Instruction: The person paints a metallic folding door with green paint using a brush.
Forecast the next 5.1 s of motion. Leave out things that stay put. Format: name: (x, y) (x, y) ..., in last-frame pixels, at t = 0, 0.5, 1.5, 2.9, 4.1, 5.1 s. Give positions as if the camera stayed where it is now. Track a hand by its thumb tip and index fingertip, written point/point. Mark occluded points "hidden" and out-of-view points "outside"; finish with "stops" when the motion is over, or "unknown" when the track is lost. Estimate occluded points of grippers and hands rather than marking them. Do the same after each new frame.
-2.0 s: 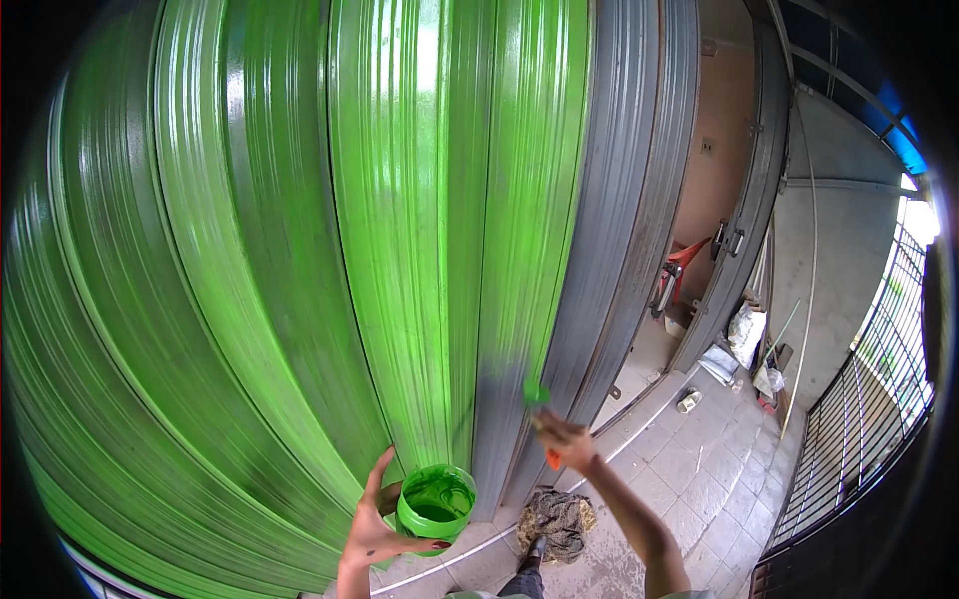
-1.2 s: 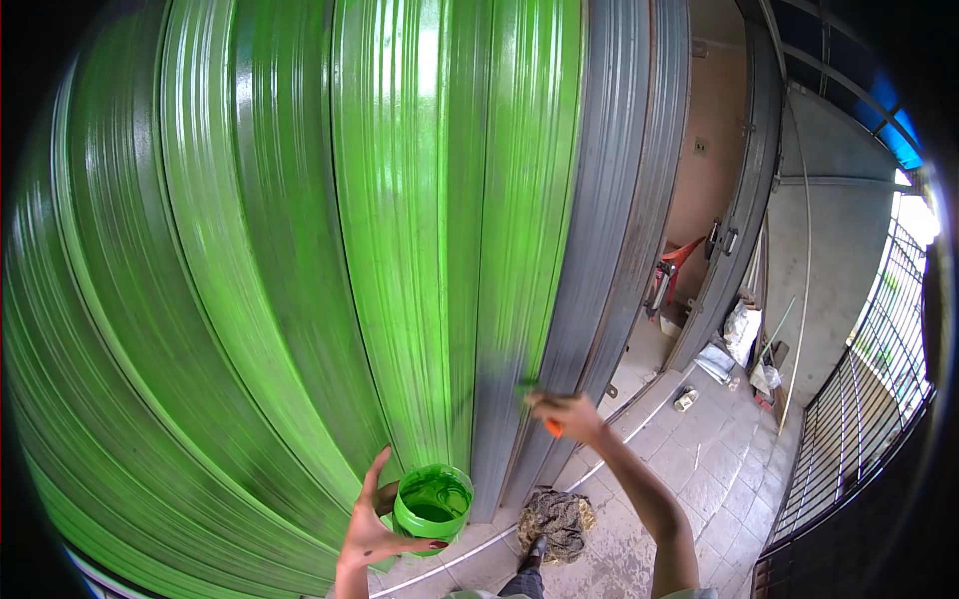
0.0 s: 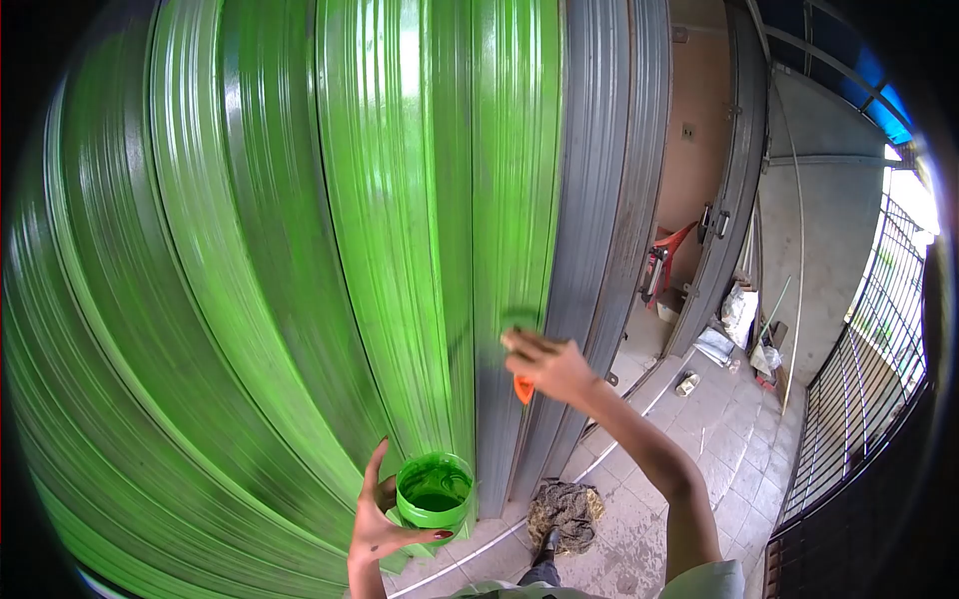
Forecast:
green paint container: (433, 493) (427, 498) (431, 504) (547, 488) (483, 500) (409, 503)
paintbrush with orange-tipped handle: (521, 352) (513, 411) (516, 395) (618, 497) (578, 391) (494, 330)
left hand: (447, 533)/(383, 441) (439, 538)/(378, 445) (444, 542)/(385, 453) (532, 515)/(529, 440) (511, 530)/(411, 467) (430, 534)/(355, 459)
right hand: (519, 362)/(523, 367) (513, 424)/(512, 423) (513, 408)/(514, 411) (612, 498)/(603, 506) (588, 395)/(588, 386) (490, 347)/(489, 351)

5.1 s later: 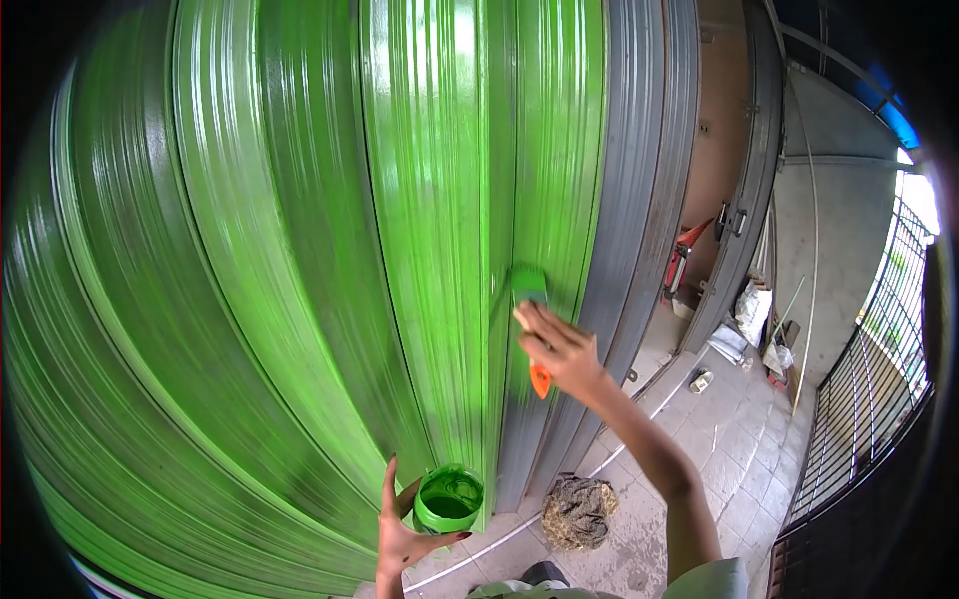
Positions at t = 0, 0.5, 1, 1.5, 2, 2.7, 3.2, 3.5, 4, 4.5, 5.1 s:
paintbrush with orange-tipped handle: (533, 326) (536, 340) (522, 400) (523, 421) (546, 398) (538, 420) (568, 382) (553, 457) (555, 446) (565, 418) (562, 419)
left hand: (467, 533)/(390, 458) (473, 533)/(402, 456) (471, 537)/(397, 461) (470, 539)/(393, 466) (473, 541)/(402, 464) (467, 545)/(392, 468) (463, 550)/(385, 471) stops
right hand: (529, 344)/(529, 348) (535, 350)/(533, 356) (522, 408)/(516, 404) (525, 428)/(521, 427) (543, 408)/(546, 413) (534, 429)/(534, 430) (561, 397)/(563, 404) (554, 464)/(552, 464) (556, 455)/(553, 457) (561, 426)/(560, 429) (558, 429)/(557, 435)

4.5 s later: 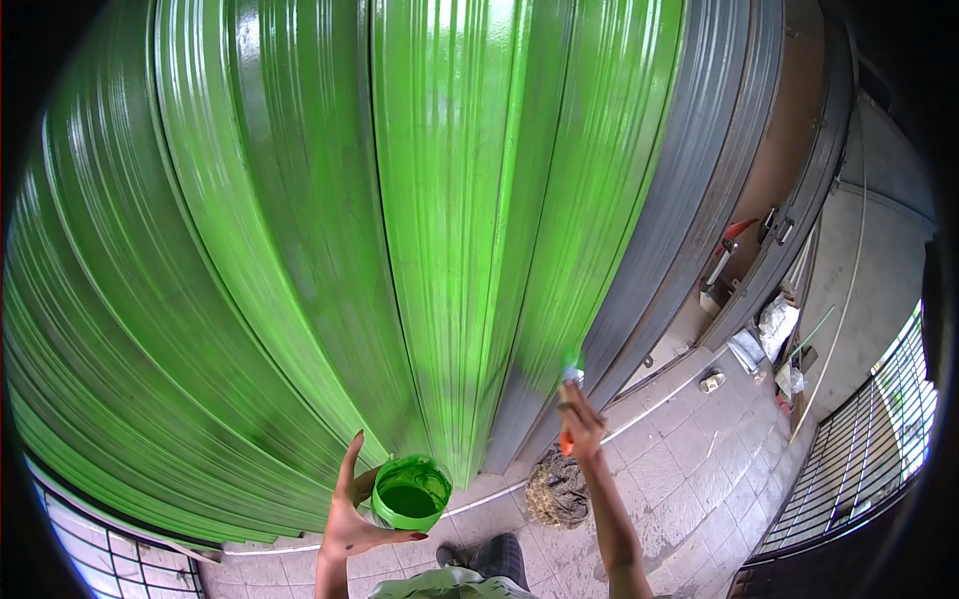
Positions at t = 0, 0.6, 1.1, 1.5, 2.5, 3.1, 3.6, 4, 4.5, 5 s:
green paint container: (411, 494) (409, 498) (408, 503) (406, 501) (397, 497) (400, 499) (412, 489) (415, 495) (427, 503) (484, 479)
paintbrush with orange-tipped handle: (569, 400) (565, 401) (565, 394) (545, 434) (588, 344) (632, 184) outside hidden (738, 10) (685, 234)
left hand: (422, 534)/(356, 433) (421, 539)/(356, 435) (418, 544)/(352, 439) (417, 542)/(350, 436) (412, 539)/(346, 429) (412, 545)/(350, 429) (405, 533)/(344, 417) (406, 538)/(342, 422) (423, 544)/(355, 426) (496, 529)/(418, 412)
right hand: (563, 407)/(561, 410) (559, 411)/(556, 417) (560, 407)/(557, 408) (545, 439)/(540, 440) (574, 359)/(579, 366) (650, 190)/(634, 191) outside unknown

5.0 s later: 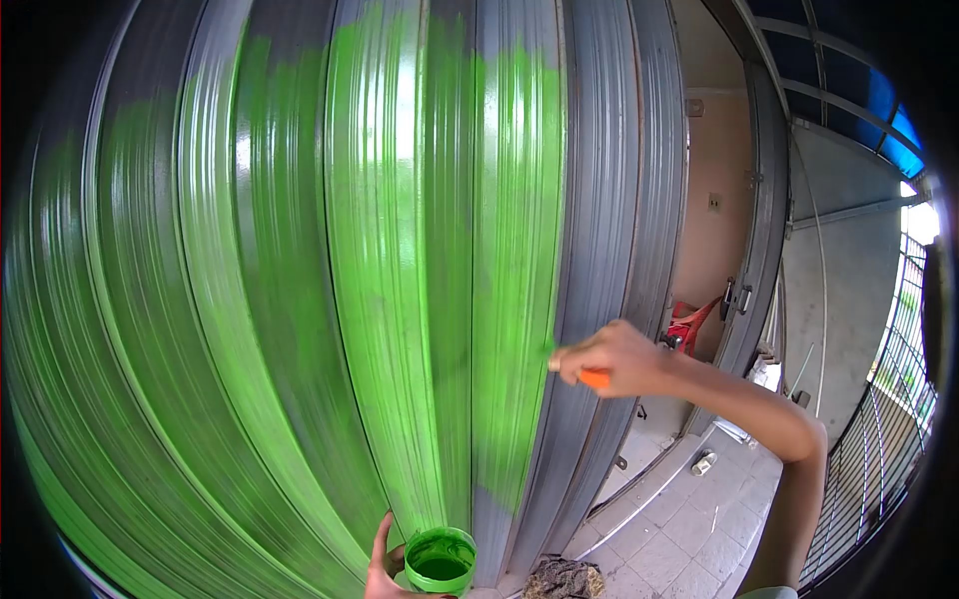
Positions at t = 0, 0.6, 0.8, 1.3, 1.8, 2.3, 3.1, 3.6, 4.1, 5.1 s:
green paint container: (439, 562) (473, 523) (468, 515) (472, 517) (477, 511) (495, 508) (490, 523) (498, 528) (498, 528) (478, 531)
paintbrush with orange-tipped handle: (569, 365) (600, 403) (577, 486) (526, 540) (537, 463) (585, 428) (605, 170) (586, 302) (600, 237) (560, 410)
left hand: (450, 598)/(386, 513) (494, 557)/(404, 473) (490, 545)/(406, 463) (482, 544)/(421, 468) (496, 543)/(407, 461) (509, 545)/(433, 451) (501, 561)/(428, 466) (512, 568)/(437, 473) (508, 563)/(438, 473) (486, 567)/(424, 476)
right hand: (588, 346)/(585, 354) (601, 416)/(616, 406) (578, 499)/(574, 497) (526, 539)/(507, 545) (529, 473)/(530, 461) (599, 412)/(606, 402) (612, 181)/(610, 190) (587, 322)/(585, 316) (596, 263)/(600, 262) (568, 413)/(564, 416)

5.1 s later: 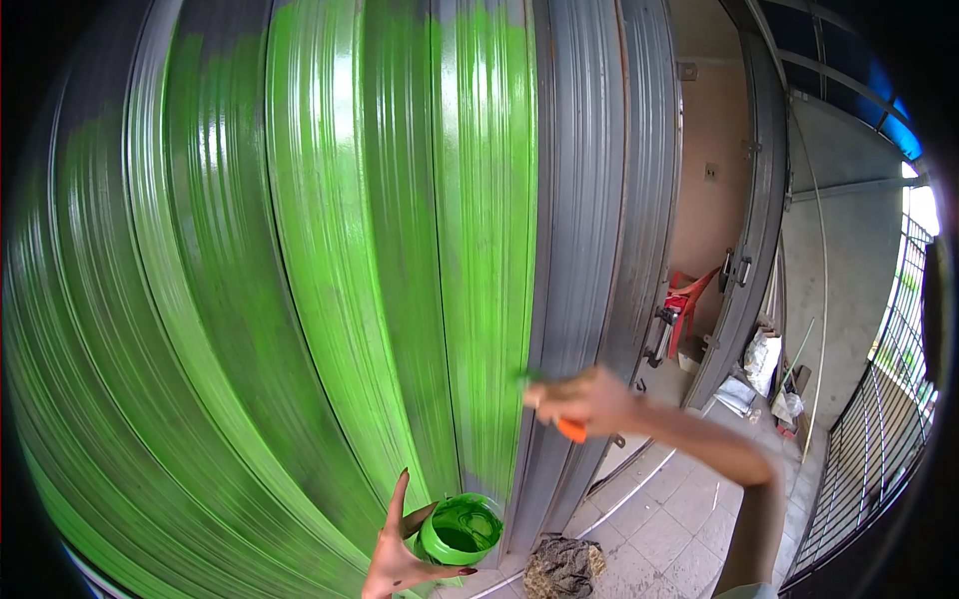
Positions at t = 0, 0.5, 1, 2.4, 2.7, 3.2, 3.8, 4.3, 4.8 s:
green paint container: (460, 532) (460, 537) (441, 550) (397, 580) (386, 582) (377, 580) (388, 585) (406, 586) outside
paintbrush with orange-tipped handle: (545, 401) (536, 432) (555, 385) (486, 506) (476, 514) (471, 506) (488, 540) (523, 584) outside
left hand: (470, 569)/(402, 474) (469, 574)/(402, 481) (448, 588)/(392, 492) outside/(354, 522) outside/(342, 524) outside/(330, 525) outside/(338, 532) outside/(343, 535) outside
right hand: (553, 404)/(550, 408) (536, 445)/(540, 446) (551, 399)/(555, 406) (484, 518)/(485, 516) (471, 520)/(473, 519) (469, 517)/(470, 516) (484, 544)/(483, 543) (537, 594)/(552, 591) outside

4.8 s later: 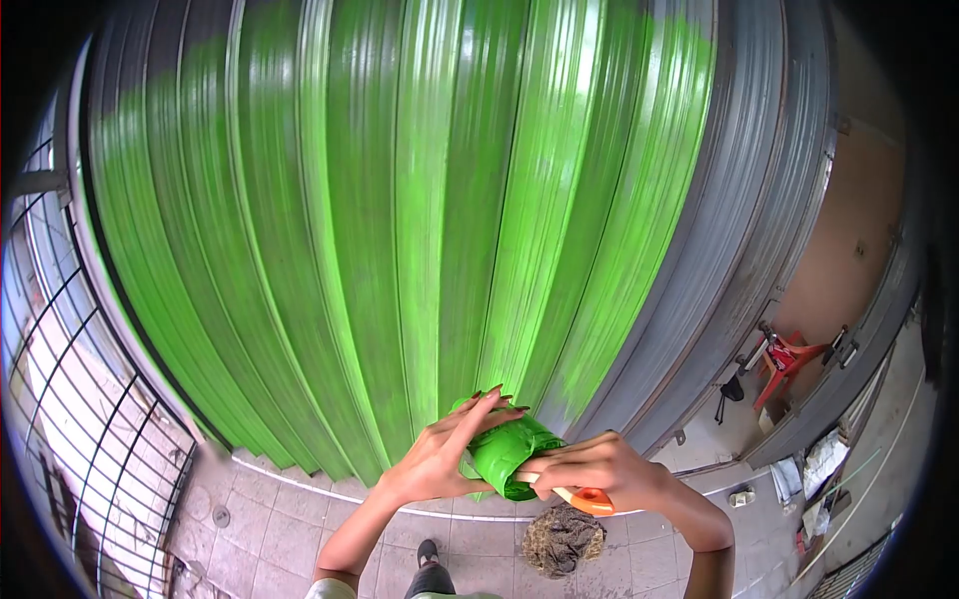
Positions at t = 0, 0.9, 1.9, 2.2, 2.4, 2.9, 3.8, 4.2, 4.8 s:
green paint container: (506, 449) (470, 461) (471, 379) (460, 375) (457, 373) (456, 372) (494, 465) (489, 494) (477, 504)
paintbrush with orange-tipped handle: (554, 487) (535, 450) (486, 413) (481, 392) (481, 392) (493, 379) (547, 428) (538, 429) (551, 379)
left hand: (501, 482)/(496, 388) (473, 496)/(439, 393) (459, 410)/(483, 307) (449, 407)/(469, 302) (445, 408)/(464, 300) (445, 407)/(462, 302) (473, 493)/(479, 435) (470, 514)/(479, 473) (462, 524)/(468, 481)
right hand: (555, 492)/(544, 490) (539, 447)/(550, 438) (485, 416)/(474, 401) (472, 394)/(472, 385) (469, 391)/(469, 384) (473, 384)/(479, 376) (542, 429)/(543, 422) (540, 431)/(534, 426) (549, 386)/(543, 384)

